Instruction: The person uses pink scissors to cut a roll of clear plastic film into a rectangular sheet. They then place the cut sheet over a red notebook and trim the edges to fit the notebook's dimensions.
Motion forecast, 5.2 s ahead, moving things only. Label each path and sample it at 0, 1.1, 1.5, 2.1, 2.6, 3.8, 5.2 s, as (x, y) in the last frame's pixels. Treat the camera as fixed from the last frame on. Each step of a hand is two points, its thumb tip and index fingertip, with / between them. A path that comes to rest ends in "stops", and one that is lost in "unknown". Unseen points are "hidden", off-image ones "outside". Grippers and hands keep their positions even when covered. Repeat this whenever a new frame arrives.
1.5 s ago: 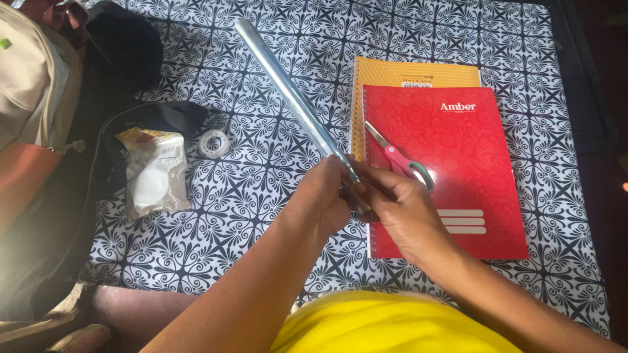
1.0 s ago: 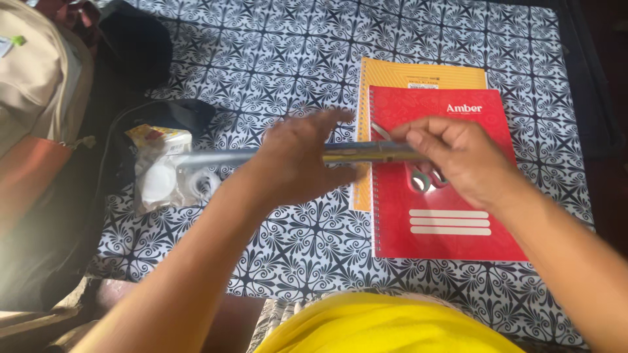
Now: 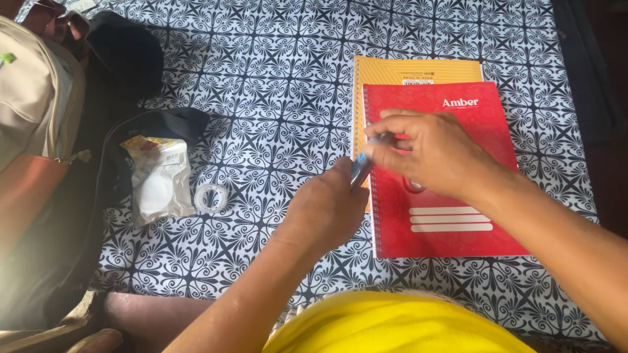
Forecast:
roll of clear plastic film: (329, 216) (329, 222) (330, 211) (299, 188) (327, 197) (347, 176) (351, 187)
left hand: (358, 188)/(346, 179) (352, 194)/(340, 186) (348, 198)/(337, 174) (320, 143)/(305, 142) (345, 172)/(333, 156) (373, 152)/(352, 115) (380, 161)/(352, 114)
right hand: (377, 149)/(372, 132) (381, 149)/(379, 133) (366, 146)/(367, 145) (444, 65)/(444, 61) (357, 124)/(368, 121) (382, 82)/(389, 87) (387, 90)/(399, 90)

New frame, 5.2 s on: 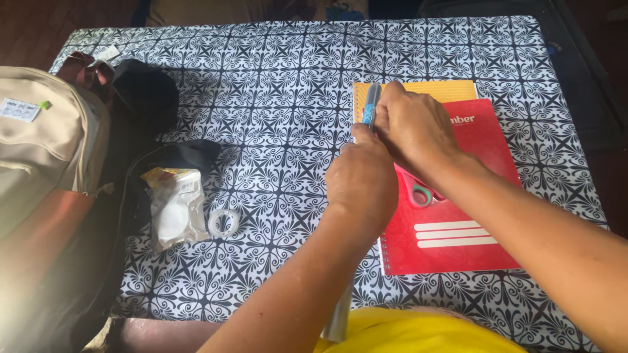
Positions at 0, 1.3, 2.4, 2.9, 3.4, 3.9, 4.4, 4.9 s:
roll of clear plastic film: (353, 204) (335, 202) (305, 164) (274, 156) (304, 179) (324, 181) (327, 196) (292, 201)
scrap of clear tape: hidden hidden hidden hidden hidden (351, 103) (367, 102) (355, 106)
left hand: (379, 178)/(350, 135) (363, 129)/(360, 132) (358, 157)/(361, 126) (272, 104)/(284, 95) (298, 120)/(325, 121) (320, 125)/(350, 124) (326, 137)/(365, 134) (279, 137)/(306, 121)
right hand: (381, 113)/(392, 112) (373, 100)/(383, 88) (404, 101)/(405, 105) (427, 116)/(412, 121) (342, 86)/(335, 89) (348, 86)/(351, 97) (370, 98)/(379, 105) (357, 105)/(356, 100)

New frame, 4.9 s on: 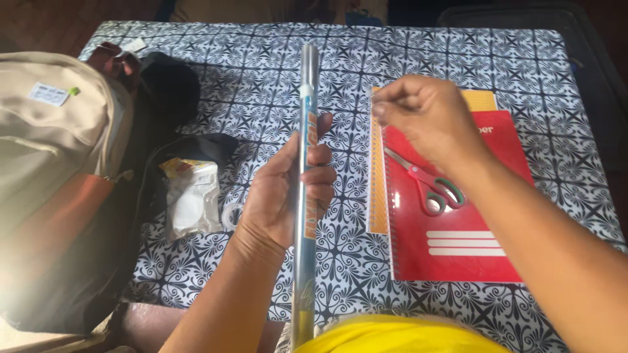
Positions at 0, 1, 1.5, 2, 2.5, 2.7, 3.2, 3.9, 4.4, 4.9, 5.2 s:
roll of clear plastic film: (306, 196) (323, 198) (345, 185) (367, 186) (375, 167) (370, 176) (367, 178) (338, 134) (354, 113) (354, 138) (360, 142)
scrap of clear tape: (374, 108) (364, 123) (434, 57) stops
left hand: (299, 134)/(325, 120) (318, 126)/(332, 127) (344, 140)/(345, 130) (356, 144)/(366, 139) (377, 136)/(372, 126) (355, 124)/(367, 115) (367, 124)/(361, 113) (308, 80)/(330, 74) (295, 50)/(302, 38) (287, 58)/(287, 51) (320, 72)/(322, 59)
right hand: (376, 108)/(375, 104) (371, 98)/(362, 109) (354, 118)/(351, 110) (365, 114)/(357, 103) (380, 110)/(379, 93) (378, 101)/(382, 84) (368, 98)/(375, 77) (369, 207)/(370, 184) (396, 201)/(404, 163) (406, 201)/(380, 203) (409, 191)/(372, 207)

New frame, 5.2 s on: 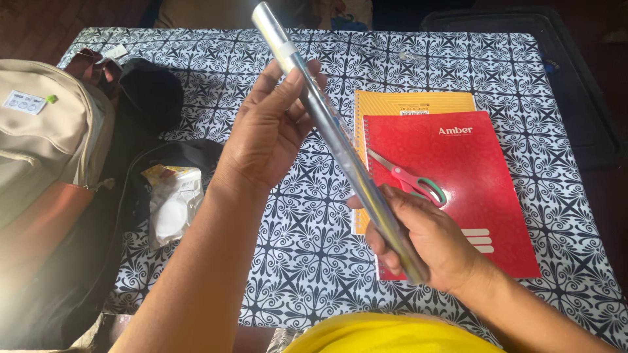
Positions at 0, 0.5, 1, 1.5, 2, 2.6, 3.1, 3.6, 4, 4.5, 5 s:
roll of clear plastic film: (339, 143) (336, 142) (340, 175) (346, 173) (350, 177) (351, 180) (350, 183) (350, 182) (348, 171) (336, 174) (321, 150)
left hand: (296, 75)/(298, 61) (288, 61)/(314, 57) (351, 97)/(362, 94) (360, 103)/(359, 89) (368, 111)/(361, 100) (369, 118)/(358, 106) (367, 119)/(349, 103) (366, 115)/(351, 100) (338, 103)/(360, 113) (320, 93)/(358, 105) (305, 82)/(302, 83)
right hand: (390, 190)/(355, 206) (381, 194)/(359, 223) (350, 73)/(350, 62) (364, 78)/(352, 74) (372, 85)/(360, 77) (375, 91)/(369, 88) (371, 92)/(371, 89) (377, 89)/(371, 97) (387, 87)/(378, 78) (392, 81)/(387, 70) (361, 121)/(345, 148)

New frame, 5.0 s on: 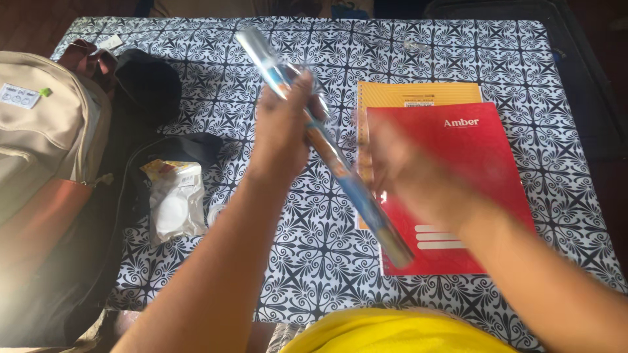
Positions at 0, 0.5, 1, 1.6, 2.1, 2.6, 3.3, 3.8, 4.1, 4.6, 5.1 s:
roll of clear plastic film: (324, 145) (331, 98) (300, 94) (303, 94) (316, 97) (320, 96) (325, 98) (334, 96) (331, 95) (329, 89) (330, 89)
left hand: (307, 74)/(304, 76) (328, 85)/(332, 89) (304, 79)/(319, 80) (310, 76)/(323, 83) (322, 72)/(332, 84) (322, 65)/(331, 81) (330, 67)/(336, 85) (337, 57)/(345, 77) (337, 59)/(344, 77) (332, 57)/(344, 67) (326, 50)/(339, 60)
right hand: (366, 115)/(349, 143) (377, 110)/(356, 124) (387, 124)/(364, 125) (376, 136)/(371, 126) (369, 144)/(369, 151) (362, 145)/(362, 165) (364, 145)/(356, 159) (368, 140)/(359, 160) (367, 143)/(353, 158) (370, 140)/(350, 151) (371, 140)/(352, 145)

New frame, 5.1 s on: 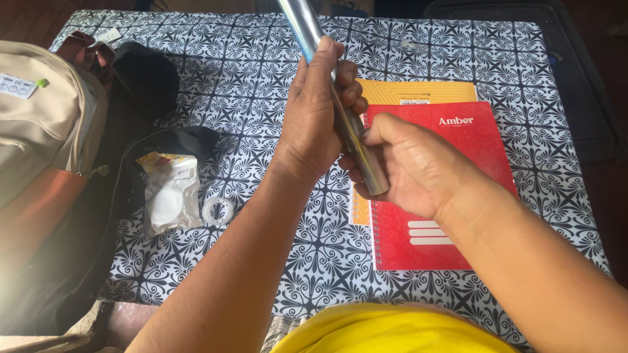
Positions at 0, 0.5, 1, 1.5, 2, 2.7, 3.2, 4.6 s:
roll of clear plastic film: (331, 80) (296, 96) (307, 90) (298, 98) (304, 140) (313, 137) (301, 145) (322, 135)
left hand: (327, 40)/(340, 51) (272, 57)/(302, 59) (281, 67)/(319, 60) (277, 75)/(310, 76) (306, 133)/(315, 127) (338, 181)/(345, 181) (345, 190)/(343, 190) (363, 188)/(358, 175)
right hand: (370, 132)/(352, 137) (367, 154)/(335, 144) (348, 166)/(339, 138) (357, 170)/(352, 160) (345, 190)/(339, 188) (354, 192)/(354, 183) (362, 169)/(367, 156) (420, 188)/(428, 175)

